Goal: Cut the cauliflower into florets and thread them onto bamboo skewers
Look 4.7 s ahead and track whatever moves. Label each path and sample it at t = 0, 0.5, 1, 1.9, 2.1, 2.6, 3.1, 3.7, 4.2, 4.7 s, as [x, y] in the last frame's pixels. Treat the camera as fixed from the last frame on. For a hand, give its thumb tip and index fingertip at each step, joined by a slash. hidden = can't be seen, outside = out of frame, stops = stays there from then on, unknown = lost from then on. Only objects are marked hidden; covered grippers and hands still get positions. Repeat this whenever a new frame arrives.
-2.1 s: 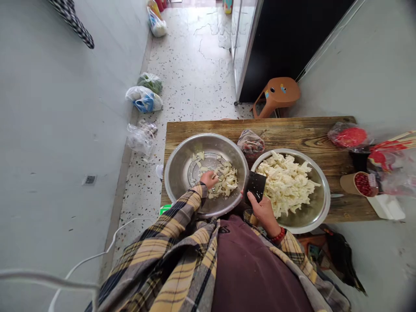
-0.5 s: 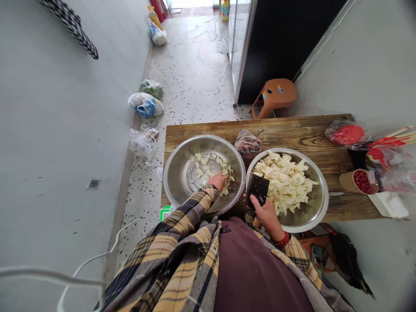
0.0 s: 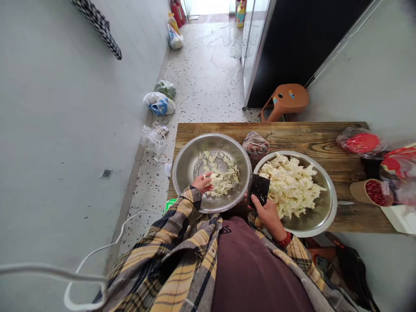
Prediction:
cleaver with wooden handle: [259, 191] [246, 195] [248, 189] [243, 193] [238, 193] [246, 172] [243, 190] [237, 198] [231, 196] [234, 194]
large cauliflower piece: [214, 178] [225, 188] [227, 192] [227, 195] [227, 194] [221, 190] [218, 187] [217, 192] stops
left hand: [215, 179]/[214, 176] [224, 191]/[228, 185] [232, 199]/[230, 187] [233, 189]/[235, 193] [234, 187]/[234, 192] [227, 194]/[227, 185] [223, 193]/[224, 178] [226, 198]/[230, 186] [229, 198]/[230, 192] [229, 195]/[232, 190]
right hand: [252, 197]/[247, 200] [243, 200]/[239, 191] [243, 197]/[240, 202] [239, 195]/[233, 187] [235, 192]/[230, 184] [240, 177]/[241, 185] [238, 199]/[236, 204] [234, 206]/[228, 201] [230, 201]/[226, 197] [234, 203]/[228, 198]

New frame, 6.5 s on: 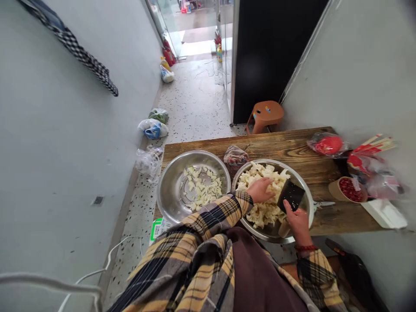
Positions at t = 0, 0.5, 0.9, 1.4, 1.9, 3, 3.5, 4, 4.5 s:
cleaver with wooden handle: [291, 197] [286, 196] [261, 194] [217, 190] [206, 206] hidden [235, 192] [227, 191] [219, 190]
small cauliflower piece: hidden hidden hidden [198, 192] [199, 206] hidden hidden hidden hidden
left hand: [275, 193]/[275, 181] [193, 173]/[193, 173] unknown
right hand: [284, 201]/[285, 214] [277, 201]/[278, 209] [252, 198]/[255, 201] [215, 198]/[216, 201] [207, 213]/[199, 205] unknown

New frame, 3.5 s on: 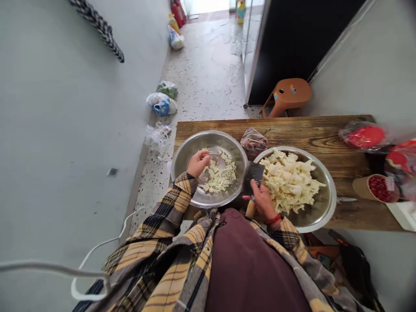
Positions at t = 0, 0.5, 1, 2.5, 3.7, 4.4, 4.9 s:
cleaver with wooden handle: [255, 178] [247, 176] [239, 174] [236, 175] [249, 173] [237, 169] [239, 173]
small cauliflower piece: hidden hidden [211, 174] [226, 180] hidden hidden hidden
round cauliflower floret: hidden hidden hidden hidden [226, 166] [220, 170] [222, 176]
left hand: [212, 157]/[212, 154] [222, 182]/[224, 180] [214, 173]/[211, 171] [231, 180]/[231, 182] [227, 169]/[227, 167] [225, 173]/[223, 172] [223, 179]/[226, 178]

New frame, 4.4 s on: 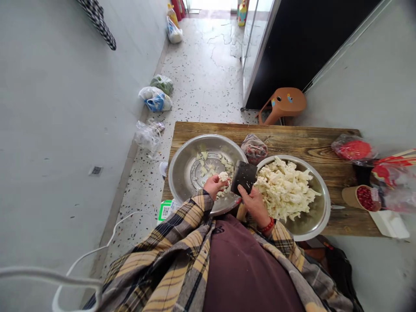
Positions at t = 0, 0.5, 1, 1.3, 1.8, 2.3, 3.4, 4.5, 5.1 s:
cleaver with wooden handle: [244, 179] [246, 182] [242, 191] [244, 189] hidden hidden [240, 185] [237, 183] [241, 187]
round cauliflower floret: [224, 177] [228, 185] [229, 197] [232, 199] [265, 176] hidden hidden hidden hidden
left hand: [230, 181]/[227, 179] [229, 188]/[231, 187] [236, 199]/[233, 202] [236, 202]/[236, 201] [267, 182]/[269, 174] [283, 171]/[283, 160] [217, 189]/[217, 191] [195, 180]/[198, 181] unknown
right hand: [238, 186]/[237, 192] [242, 191]/[240, 195] [241, 201]/[238, 202] [241, 197]/[239, 202] [246, 190]/[243, 193] unknown

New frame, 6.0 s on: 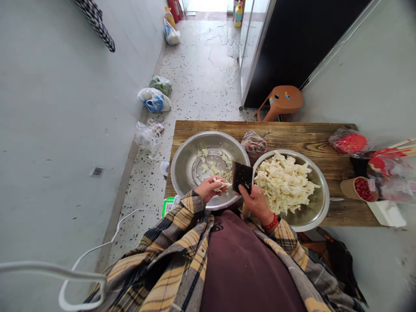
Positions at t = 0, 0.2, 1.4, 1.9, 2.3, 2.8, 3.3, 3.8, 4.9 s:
cleaver with wooden handle: [242, 179] [244, 180] hidden [255, 180] [253, 181] [245, 179] [233, 177] [238, 178] [225, 180]
small cauliflower piece: hidden hidden hidden hidden hidden hidden hidden [204, 185] [217, 190]
left hand: [224, 183]/[223, 182] [225, 183]/[224, 182] [306, 186]/[306, 175] [221, 176]/[220, 177] [228, 184]/[225, 185] [217, 178]/[216, 177] [217, 188]/[217, 184] [211, 186]/[212, 181] [223, 191]/[221, 196]

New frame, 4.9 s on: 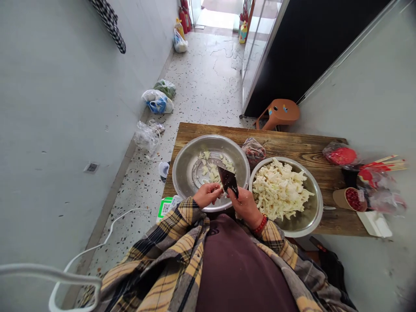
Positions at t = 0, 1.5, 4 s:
cleaver with wooden handle: [228, 181] hidden [262, 149]
left hand: [226, 191]/[223, 196] [275, 187]/[278, 177] [186, 182]/[186, 182]

